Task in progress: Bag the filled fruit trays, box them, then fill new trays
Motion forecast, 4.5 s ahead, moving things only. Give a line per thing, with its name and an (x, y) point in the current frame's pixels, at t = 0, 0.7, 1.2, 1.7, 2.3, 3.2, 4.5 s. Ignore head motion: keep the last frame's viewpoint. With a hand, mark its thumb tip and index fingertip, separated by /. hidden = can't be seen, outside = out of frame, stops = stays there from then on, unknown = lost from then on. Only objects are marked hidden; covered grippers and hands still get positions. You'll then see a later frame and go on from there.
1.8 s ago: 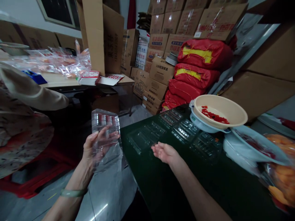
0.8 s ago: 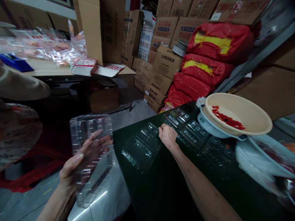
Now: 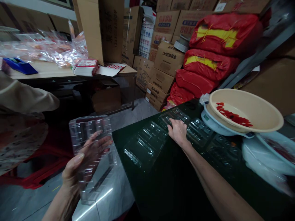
clear plastic tray: (146, 145) (149, 136) stops
stack of clear plastic trays: (94, 156) (78, 175) (162, 196) (174, 205) (118, 159) outside (199, 209)
clear plastic tray: hidden hidden hidden hidden (184, 187) (172, 164) (172, 164)
left hand: (82, 153)/(100, 132) (37, 199)/(88, 140) (162, 220)/(173, 184) outside/(196, 202) (107, 176)/(133, 145) outside outside/(220, 198)
right hand: (168, 127)/(168, 122) (149, 158)/(148, 151) outside outside (212, 209)/(213, 213) outside outside

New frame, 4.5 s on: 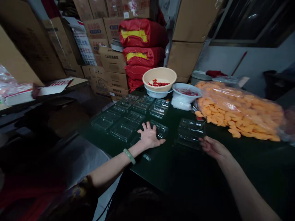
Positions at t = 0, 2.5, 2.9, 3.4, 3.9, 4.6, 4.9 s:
clear plastic tray: (190, 133) (173, 116) stops
thick stack of clear plastic trays: hidden outside (231, 114) (211, 155) (162, 157) (162, 152) (147, 145)
clear plastic tray: hidden hidden hidden hidden hidden (188, 152) (200, 139)
left hand: (166, 141)/(155, 127) (189, 106)/(184, 104) (212, 112)/(214, 113) (196, 137)/(194, 130) unknown
right hand: (202, 137)/(206, 141) outside (227, 138)/(222, 137) (223, 164)/(212, 154) (150, 161)/(159, 164) (190, 145)/(193, 156) (217, 138)/(219, 142)

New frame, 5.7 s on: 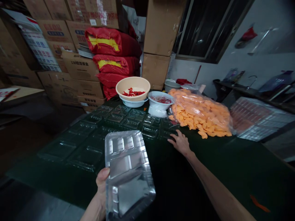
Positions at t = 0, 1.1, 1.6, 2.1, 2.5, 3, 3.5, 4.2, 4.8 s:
thick stack of clear plastic trays: (129, 172) (141, 208) (142, 190) (74, 168) (99, 178) (159, 215) (156, 196) (135, 182) (188, 214)
clear plastic tray: hidden hidden hidden (157, 182) (148, 171) stops
left hand: (111, 171)/(110, 171) (138, 203)/outside (142, 187)/(146, 181) (36, 174)/(77, 145) (72, 176)/(102, 154) (156, 211)/(166, 215) (151, 187)/(158, 179) (115, 169)/(138, 157) (186, 203)/(198, 220)
right hand: (170, 140)/(171, 136) (136, 214)/(142, 214) (141, 194)/(143, 202) (175, 172)/(182, 179) (168, 165)/(172, 168) outside (162, 201)/(164, 213) (195, 171)/(203, 178) (181, 211)/(189, 208)

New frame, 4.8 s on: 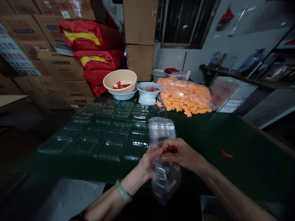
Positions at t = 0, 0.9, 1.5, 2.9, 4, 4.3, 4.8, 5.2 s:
thick stack of clear plastic trays: (164, 158) (135, 139) (141, 137) (139, 142) (171, 152) (168, 151) (137, 132) (136, 131)
clear plastic tray: hidden (194, 129) hidden (180, 121) stops
clear plastic tray: hidden hidden hidden hidden hidden hidden (214, 157) (202, 162)
left hand: (161, 150)/(171, 161) (119, 132)/(127, 128) (126, 130)/(134, 127) (122, 132)/(136, 129) (169, 143)/(179, 157) (165, 141)/(174, 157) (124, 125)/(140, 120) (120, 122)/(137, 117)
right hand: (159, 157)/(166, 157) (204, 124)/(207, 127) unknown

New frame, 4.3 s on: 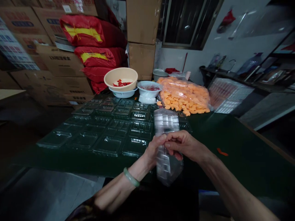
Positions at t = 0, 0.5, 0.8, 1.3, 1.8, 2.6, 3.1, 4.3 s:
thick stack of clear plastic trays: (168, 146) (137, 128) (137, 127) (144, 128) (184, 150) (166, 129) (170, 127) (166, 127)
clear plastic tray: hidden (210, 154) (199, 159) (195, 156) (199, 154) (206, 150) stops
clear plastic tray: hidden hidden hidden hidden hidden (228, 114) (205, 123) (209, 126)
small orange scrap: (222, 152) (222, 152) (222, 152) (222, 152) (222, 152) (222, 152) (222, 152) (222, 136)
left hand: (165, 136)/(173, 152) (125, 121)/(141, 117) (122, 118)/(138, 114) (130, 119)/(147, 115) (178, 142)/(185, 147) (155, 116)/(167, 114) (160, 115)/(171, 113) (155, 112)/(169, 112)
right hand: (164, 146)/(168, 150) (231, 150)/(234, 158) (211, 157)/(217, 163) (175, 172)/(171, 161) (178, 160)/(183, 159) (240, 122)/(239, 127) (211, 124)/(210, 127) (221, 137)/(220, 139)

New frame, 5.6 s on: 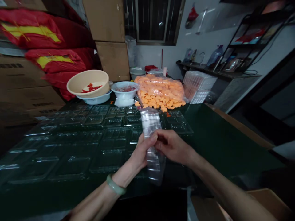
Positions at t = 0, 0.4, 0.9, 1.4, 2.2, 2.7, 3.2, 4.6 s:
thick stack of clear plastic trays: (153, 145) (144, 139) (154, 137) (163, 147) (149, 127) (154, 127) (169, 127) (165, 126)
clear plastic tray: hidden (201, 141) (204, 159) (201, 158) stops
clear plastic tray: hidden hidden hidden hidden (209, 111) (196, 120) stops
left hand: (154, 136)/(158, 137) (133, 127)/(149, 121) (143, 123)/(157, 121) (159, 135)/(163, 141) (141, 114)/(152, 113) (145, 113)/(157, 113) (165, 115)/(169, 118) (158, 109)/(171, 115)
right hand: (151, 144)/(155, 147) (222, 140)/(223, 150) (211, 150)/(215, 153) (153, 148)/(164, 147) (226, 108)/(224, 114) (203, 116)/(204, 118) (168, 123)/(174, 124) (266, 151)/(267, 157)

